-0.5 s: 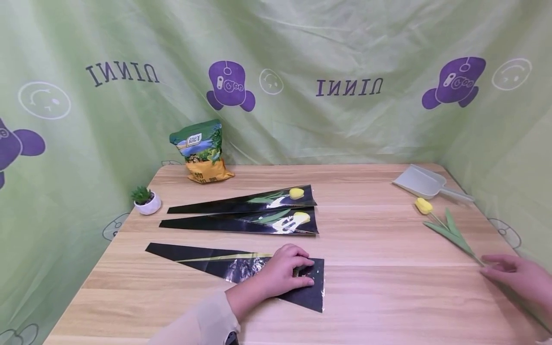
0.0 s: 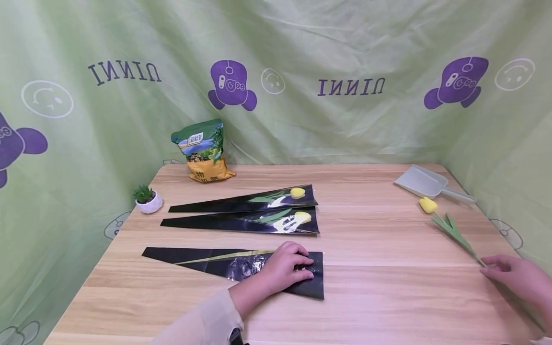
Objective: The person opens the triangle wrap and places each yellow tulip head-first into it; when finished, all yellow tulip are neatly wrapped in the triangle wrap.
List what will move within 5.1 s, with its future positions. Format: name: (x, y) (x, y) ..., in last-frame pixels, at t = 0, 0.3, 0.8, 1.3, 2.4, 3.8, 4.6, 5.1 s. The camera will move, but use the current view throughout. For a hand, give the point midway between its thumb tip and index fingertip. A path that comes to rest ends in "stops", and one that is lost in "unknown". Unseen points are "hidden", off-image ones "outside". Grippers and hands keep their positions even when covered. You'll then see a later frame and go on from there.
yellow tulip with green stem: (464, 242) (462, 238) (450, 202) (412, 203) (351, 226) (340, 231) (342, 229) (339, 234)
left hand: (314, 271) (314, 265) (314, 257) (316, 250) (317, 246) stops

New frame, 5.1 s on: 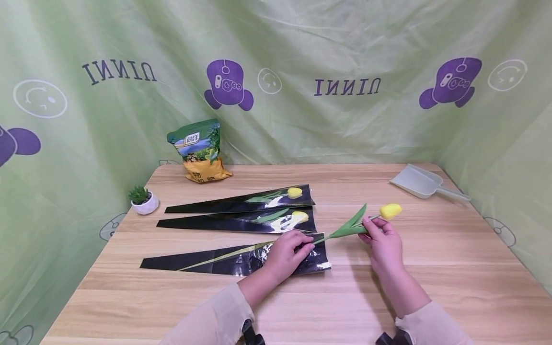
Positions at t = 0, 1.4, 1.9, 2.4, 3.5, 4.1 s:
yellow tulip with green stem: (336, 234) (327, 240) (328, 245) (311, 251) (273, 256) (262, 257)
right hand: (367, 219) (383, 219) (386, 228) (366, 243) (330, 253) (321, 254)

